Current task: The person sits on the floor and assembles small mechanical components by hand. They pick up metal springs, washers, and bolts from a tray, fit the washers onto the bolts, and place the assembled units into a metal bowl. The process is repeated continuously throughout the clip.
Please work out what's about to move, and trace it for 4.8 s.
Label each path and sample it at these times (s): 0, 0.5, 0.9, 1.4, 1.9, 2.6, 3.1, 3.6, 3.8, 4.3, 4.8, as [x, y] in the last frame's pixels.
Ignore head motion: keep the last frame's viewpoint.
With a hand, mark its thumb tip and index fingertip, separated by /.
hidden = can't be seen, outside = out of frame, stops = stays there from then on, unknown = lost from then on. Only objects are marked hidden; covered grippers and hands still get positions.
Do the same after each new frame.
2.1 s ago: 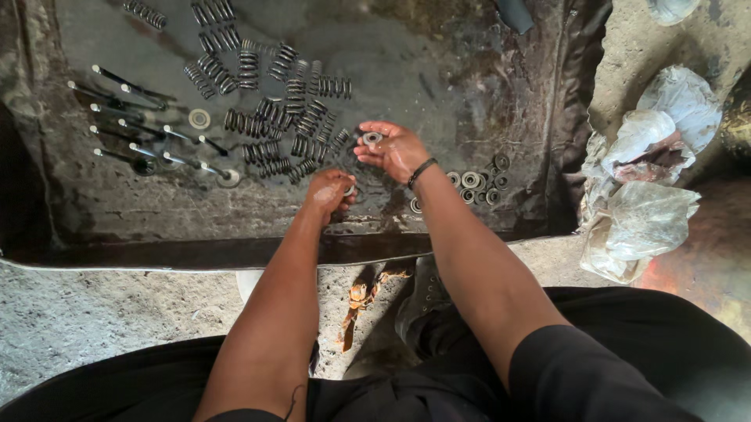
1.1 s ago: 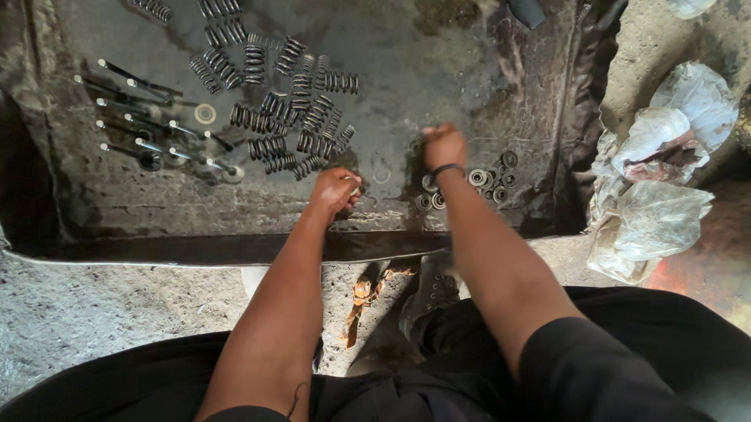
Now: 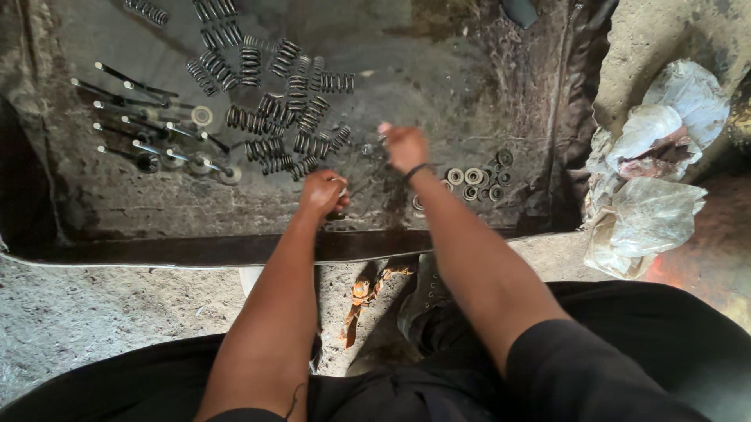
round metal bowl: hidden hidden hidden hidden outside outside outside outside outside [359, 74] [196, 87]
handful of round metal washers: [387, 141] [352, 156] [355, 158] [371, 168] [390, 170] [435, 170] [430, 184] [404, 182] hidden hidden hidden
round metal washer: [341, 192] [345, 174] [347, 177] [363, 169] [380, 161] hidden hidden hidden hidden hidden hidden
left hand: [344, 181]/[346, 184] [337, 158]/[348, 162] [342, 145]/[353, 163] [368, 142]/[377, 155] [382, 148]/[385, 146] [427, 156]/[436, 148] [361, 169]/[358, 165] [350, 136]/[353, 140] [233, 93]/[255, 101] [199, 59]/[187, 81] outside
right hand: [382, 127]/[390, 143] [353, 146]/[352, 149] [357, 146]/[352, 145] [372, 157]/[370, 156] [407, 148]/[396, 162] [437, 142]/[429, 149] [430, 174]/[430, 168] [398, 179]/[396, 179] [405, 176]/[406, 182] [409, 176]/[407, 180] [414, 172]/[410, 175]

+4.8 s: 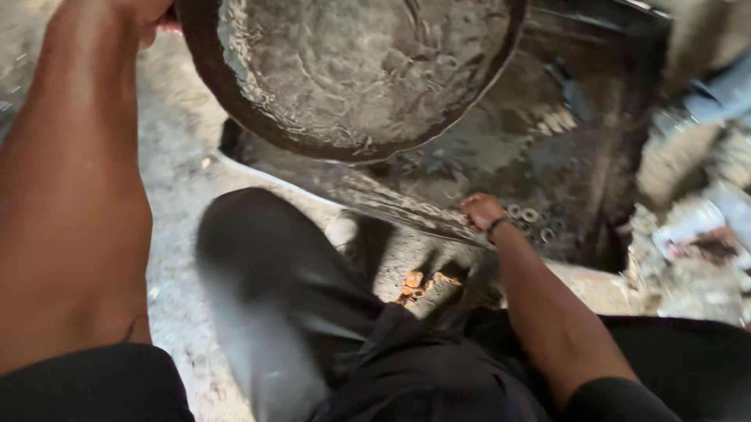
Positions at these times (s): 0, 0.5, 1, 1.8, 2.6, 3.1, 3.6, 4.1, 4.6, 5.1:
round metal bowl: [352, 47] [173, 102] [143, 225] [174, 210] stops
handful of round metal washers: hidden [468, 209] [470, 207] [469, 182] [493, 197] [495, 172] [417, 137] [397, 155] [393, 154] [350, 161]
left hand: outside/[214, 3] [138, 177]/[143, 175] [168, 291]/[175, 295] [221, 251]/[217, 247] [407, 99]/[418, 136] [403, 122]/[404, 147] [403, 124]/[407, 148] [399, 132]/[409, 153] [406, 155]/[408, 156] [362, 162]/[364, 155]
right hand: [464, 202]/[460, 204] [454, 196]/[454, 193] [462, 192]/[460, 190] [468, 167]/[463, 163] [491, 183]/[489, 178] [491, 158]/[491, 154] [406, 145]/[406, 135] [394, 165]/[393, 145] [406, 164]/[402, 150] [421, 170]/[425, 165]

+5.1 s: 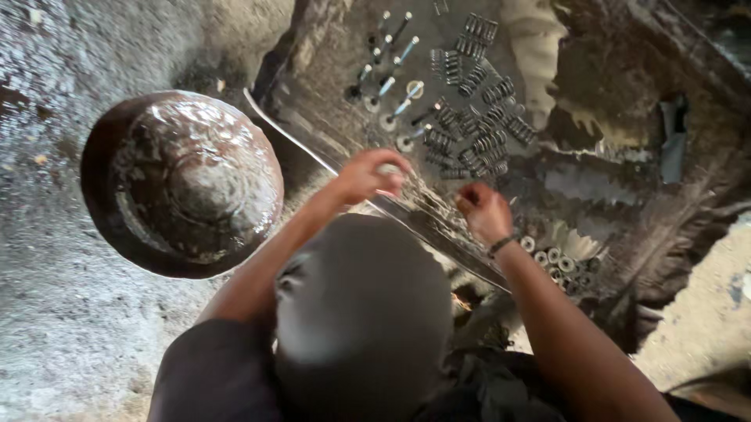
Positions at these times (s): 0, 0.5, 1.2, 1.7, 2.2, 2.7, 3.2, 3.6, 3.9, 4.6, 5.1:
handful of round metal washers: [390, 171] [204, 161] [215, 160] [223, 160] stops
bunch of bolt-like engine valves: [407, 124] [407, 124] [407, 124] [401, 113] [407, 116] [442, 143] [571, 213] [586, 233] [578, 239] [562, 232] [568, 226]
left hand: [403, 179]/[407, 171] [216, 167]/[209, 154] [303, 125]/[297, 106] [400, 130]/[376, 103] [406, 104]/[403, 86] [430, 147]/[426, 140] [567, 189]/[562, 178] [586, 202]/[574, 191] [574, 212]/[565, 202] [575, 200]/[552, 212] [569, 197]/[547, 200]
right hand: [458, 198]/[462, 191] [440, 189]/[440, 190] [457, 205]/[455, 204] [402, 129]/[436, 97] [409, 116]/[415, 117] [437, 143]/[443, 142] [575, 201]/[573, 205] [595, 212]/[593, 213] [582, 220]/[583, 220] [579, 220]/[582, 221] [576, 212]/[583, 222]

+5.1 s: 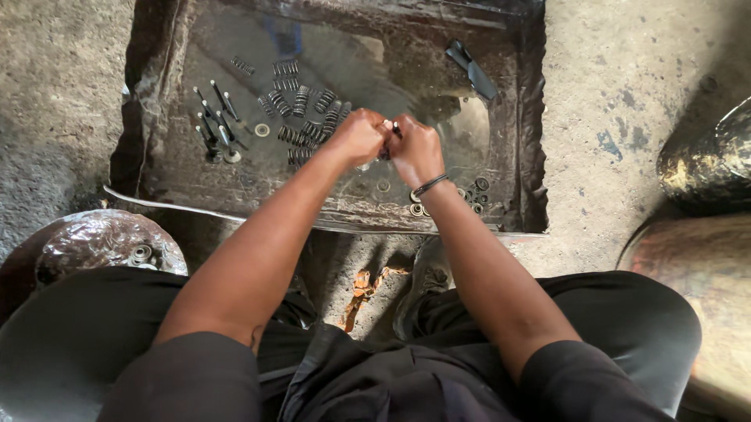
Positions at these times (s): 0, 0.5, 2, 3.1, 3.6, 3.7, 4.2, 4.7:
bunch of bolt-like engine valves: [385, 141] [390, 139] [384, 126] [338, 146] [326, 155] [326, 157] [328, 150] [312, 150]
left hand: [389, 124]/[384, 137] [394, 122]/[392, 136] [364, 113]/[379, 147] [340, 156]/[344, 150] [330, 181]/[331, 171] [329, 183]/[327, 176] [337, 174]/[330, 165] [326, 173]/[320, 161]
right hand: [386, 128]/[400, 133] [393, 129]/[396, 130] [386, 120]/[391, 111] [411, 170]/[404, 168] [438, 145]/[437, 150] [403, 139]/[401, 145] [441, 120]/[431, 119] [340, 123]/[328, 130]

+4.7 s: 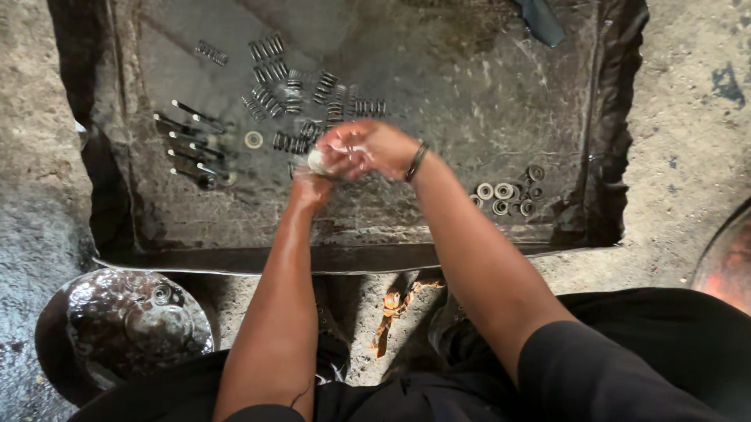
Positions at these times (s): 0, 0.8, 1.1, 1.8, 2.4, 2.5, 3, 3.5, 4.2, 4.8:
bunch of bolt-like engine valves: [322, 161] [319, 154] [344, 136] [376, 136] [391, 139] [390, 140] [390, 142] [389, 145] [393, 144] [399, 152]
left hand: [342, 177]/[335, 163] [333, 151]/[335, 140] [361, 160]/[355, 141] [398, 158]/[398, 146] [409, 153]/[410, 144] [409, 152]/[410, 145] [409, 155]/[409, 155] [409, 163]/[407, 151] [407, 147]/[411, 137] [413, 152]/[414, 140]
right hand: [342, 140]/[332, 148] [332, 123]/[328, 137] [350, 116]/[357, 102] [381, 112]/[377, 114] [394, 123]/[394, 109] [394, 123]/[395, 110] [394, 122]/[396, 109] [394, 126]/[397, 111] [392, 122]/[406, 106] [405, 124]/[410, 119]

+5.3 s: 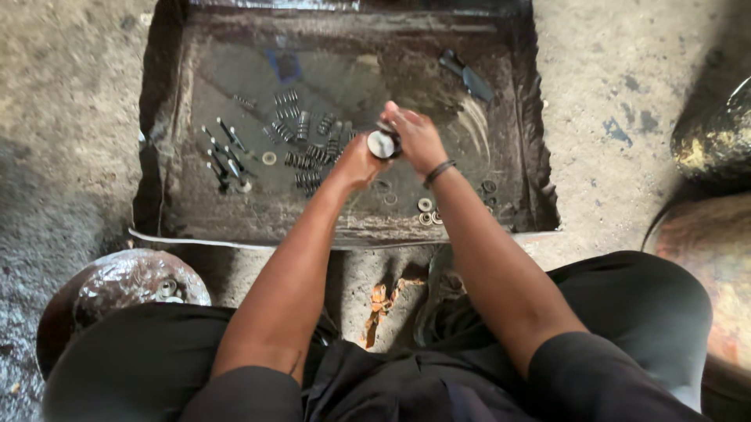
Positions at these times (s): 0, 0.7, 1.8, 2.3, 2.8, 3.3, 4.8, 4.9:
bunch of bolt-like engine valves: [381, 144] [384, 106] hidden [92, 310] [116, 331] [137, 322] [105, 318] [105, 318]
left hand: [394, 158]/[393, 139] [394, 115]/[395, 102] unknown
right hand: [393, 107]/[386, 116] [389, 89]/[391, 83] [373, 180]/[370, 176] [377, 211]/[382, 204] [385, 211]/[386, 203] [379, 210]/[387, 206] [376, 214]/[384, 216] [375, 214]/[383, 216]

